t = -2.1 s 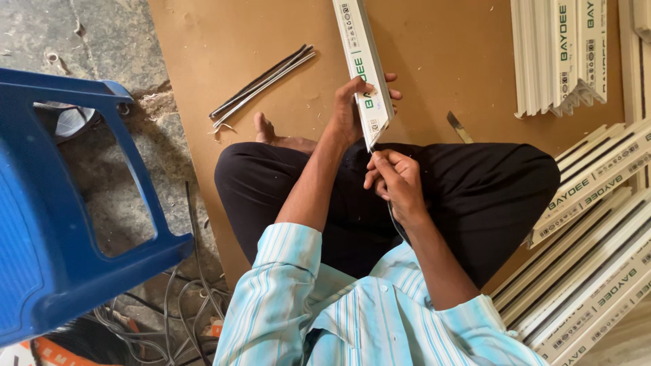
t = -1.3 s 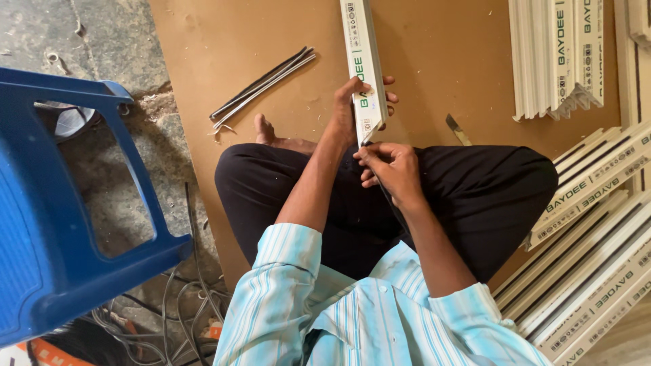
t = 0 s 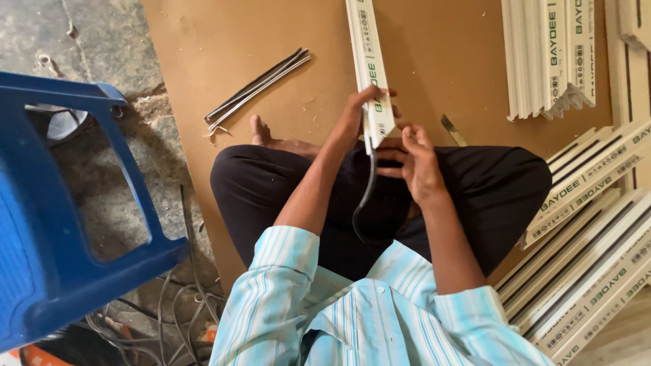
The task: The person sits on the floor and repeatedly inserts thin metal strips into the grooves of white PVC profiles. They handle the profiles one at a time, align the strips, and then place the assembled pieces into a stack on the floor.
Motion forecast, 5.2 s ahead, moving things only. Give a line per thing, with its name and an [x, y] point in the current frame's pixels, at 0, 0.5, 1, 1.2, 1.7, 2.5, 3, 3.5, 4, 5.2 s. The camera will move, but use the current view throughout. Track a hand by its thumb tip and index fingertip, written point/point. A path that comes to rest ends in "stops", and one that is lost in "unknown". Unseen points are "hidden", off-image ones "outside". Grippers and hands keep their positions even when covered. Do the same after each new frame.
white PVC profile: [369, 61] [390, 68] [399, 79] [410, 109] [412, 94] [408, 118] [407, 147] [405, 158] [420, 150] [407, 147]
thin grey strip: [368, 193] [401, 190] [386, 191] [418, 209] [411, 199] [409, 192] [411, 168] [403, 163] [419, 157] [405, 164]
left hand: [376, 88]/[393, 93] [410, 137]/[408, 116] [392, 122]/[396, 103] [380, 107]/[382, 86] [410, 158]/[399, 102] [400, 119]/[404, 112] [381, 101]/[381, 117] [373, 100]/[369, 122] [391, 103]/[388, 113] [400, 125]/[398, 114]
right hand: [406, 128]/[395, 126] [422, 112]/[409, 111] [417, 123]/[401, 116] [445, 143]/[418, 141] [436, 136]/[421, 132] [434, 156]/[417, 154] [447, 185]/[421, 177] [451, 195]/[418, 195] [464, 192]/[428, 196] [434, 190]/[414, 172]

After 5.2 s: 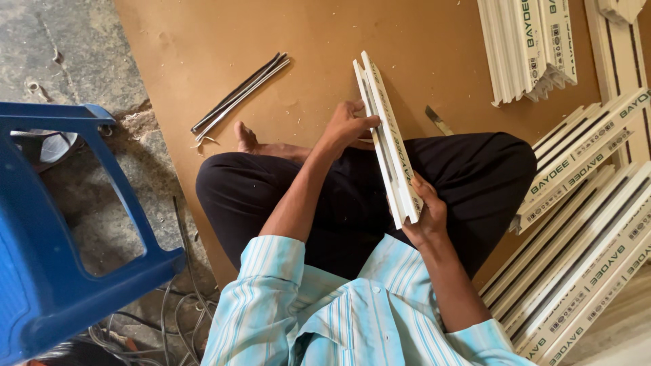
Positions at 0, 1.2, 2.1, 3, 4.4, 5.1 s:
white PVC profile: [388, 140] [357, 128] [446, 95] outside [642, 176] [623, 163]
left hand: [378, 119]/[377, 109] [341, 81]/[354, 88] [373, 79]/[375, 84] [369, 86]/[368, 90] [363, 84]/[364, 90] [347, 87]/[349, 89]
right hand: [416, 180]/[396, 165] [386, 189]/[373, 180] [402, 195]/[445, 146] [577, 210]/[611, 211] [567, 195]/[597, 191] [549, 103]/[582, 81]

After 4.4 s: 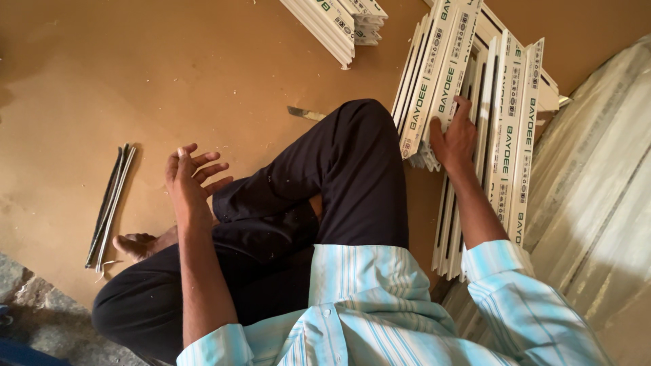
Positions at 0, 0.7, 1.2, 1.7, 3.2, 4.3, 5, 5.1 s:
white PVC profile: hidden outside outside [299, 10] [197, 94] stops
thin grey strip: [113, 207] [113, 207] [113, 207] [113, 207] [114, 211] [139, 219] [246, 191] [243, 196]
thin silvery strip: [116, 208] [116, 208] [116, 208] [116, 208] [117, 211] [141, 221] [249, 199] [250, 203]
left hand: [181, 149]/[195, 147] [174, 157]/[186, 152] [198, 149]/[190, 149] [197, 154]/[188, 155] [126, 168]/[116, 167] [131, 156]/[109, 162] [240, 180]/[210, 171] [234, 187]/[206, 182]
right hand: [437, 116]/[456, 99] [360, 59]/[364, 30] [318, 52]/outside [303, 68]/[323, 13] [234, 130]/[221, 94] [237, 115]/[227, 83] [224, 196]/[214, 187] [221, 204]/[212, 201]

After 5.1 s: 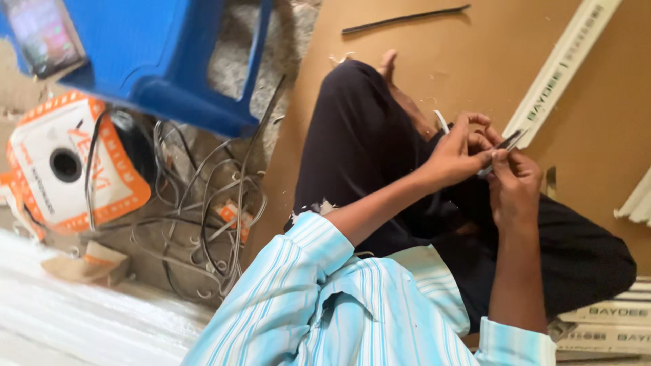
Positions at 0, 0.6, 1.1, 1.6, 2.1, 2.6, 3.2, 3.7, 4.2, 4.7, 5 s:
white PVC profile: [561, 69] [561, 69] [561, 69] [561, 69] [561, 69] [561, 69] [561, 69] [561, 69] [571, 69] [566, 46] [545, 67]
thin grey strip: [486, 163] [473, 180] [506, 194] [482, 208] [488, 220] [515, 246] [574, 256] [603, 250] hidden hidden hidden
thin silvery strip: [480, 171] [464, 182] [481, 201] [463, 214] [472, 227] [500, 249] [552, 255] [580, 245] [605, 234] [603, 241] [566, 225]
bent grey strip: hidden hidden [290, 113] [292, 108] [264, 37] outside outside stops
left hand: [497, 151]/[489, 121] [427, 190]/[416, 151] [260, 131]/[256, 116] [250, 123]/[251, 123] [146, 91]/[139, 90] [294, 3]/[297, 4] [401, 36]/[401, 16] [537, 137]/[525, 102] [555, 144]/[543, 108] [556, 103]/[540, 96] [515, 134]/[505, 106]
right hand: [499, 152]/[489, 138] [511, 148]/[501, 164] [556, 154]/[530, 171] [532, 164]/[508, 178] [535, 171]/[514, 186] [565, 191]/[537, 206] [602, 209]/[569, 216] [626, 209]/[607, 206] [635, 196]/[610, 190] [638, 196]/[620, 186] [612, 171]/[590, 168]

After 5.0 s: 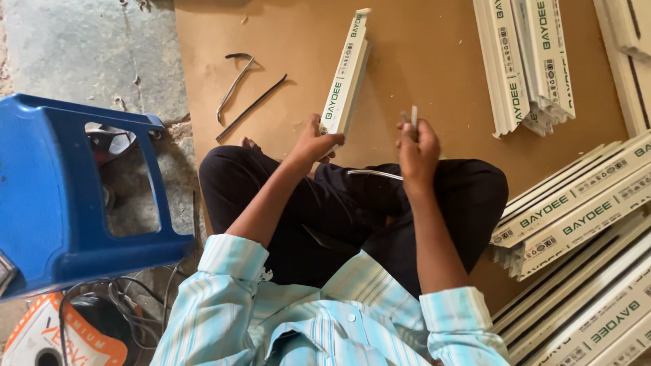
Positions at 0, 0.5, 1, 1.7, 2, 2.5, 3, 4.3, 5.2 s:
white PVC profile: [345, 83] [351, 89] [339, 113] [333, 110] [337, 109] [340, 112] [344, 112] [338, 108] [340, 107]
thin grey strip: hidden hidden [348, 215] [381, 173] [359, 184] [347, 184] [350, 185] [359, 183] [357, 183]
thin silvery strip: [400, 178] [377, 155] [324, 182] [388, 128] [374, 130] [350, 133] hidden [361, 193] [358, 190]
left hand: [342, 137]/[330, 123] [351, 148]/[330, 118] [325, 102]/[353, 120] [332, 111]/[340, 113] [325, 99]/[341, 112] [328, 100]/[339, 111] [331, 104]/[346, 117] [327, 103]/[338, 107] [328, 103]/[338, 108]
right hand: [407, 123]/[400, 129] [348, 115]/[341, 126] [353, 122]/[331, 130] [387, 123]/[374, 128] [348, 125]/[343, 135] [342, 131]/[346, 132] [348, 132]/[348, 132] [364, 187]/[358, 185] [355, 187]/[355, 178]

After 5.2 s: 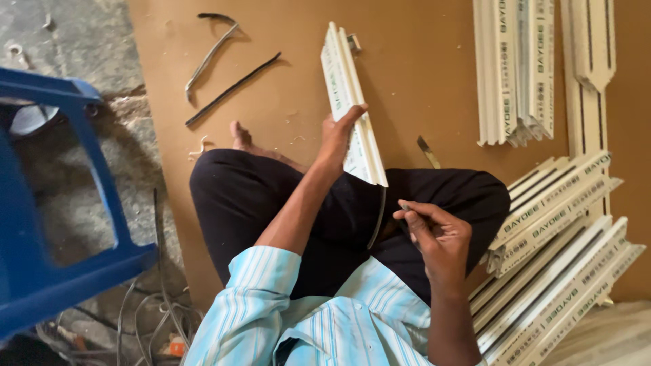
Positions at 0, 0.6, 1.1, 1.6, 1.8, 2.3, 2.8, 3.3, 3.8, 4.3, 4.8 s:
thin grey strip: [384, 197] [381, 196] [378, 197] [376, 218] stops
thin silvery strip: [409, 216] [394, 208] [382, 194] [383, 191] stops
right hand: [405, 212]/[404, 201] [392, 203]/[400, 210] [379, 193]/[389, 205] [380, 190]/[389, 203] [382, 186]/[390, 199] [383, 178]/[390, 188] [385, 193]/[395, 205] [381, 191]/[390, 205] [381, 192]/[390, 205] [384, 188]/[391, 201] [384, 184]/[391, 197]

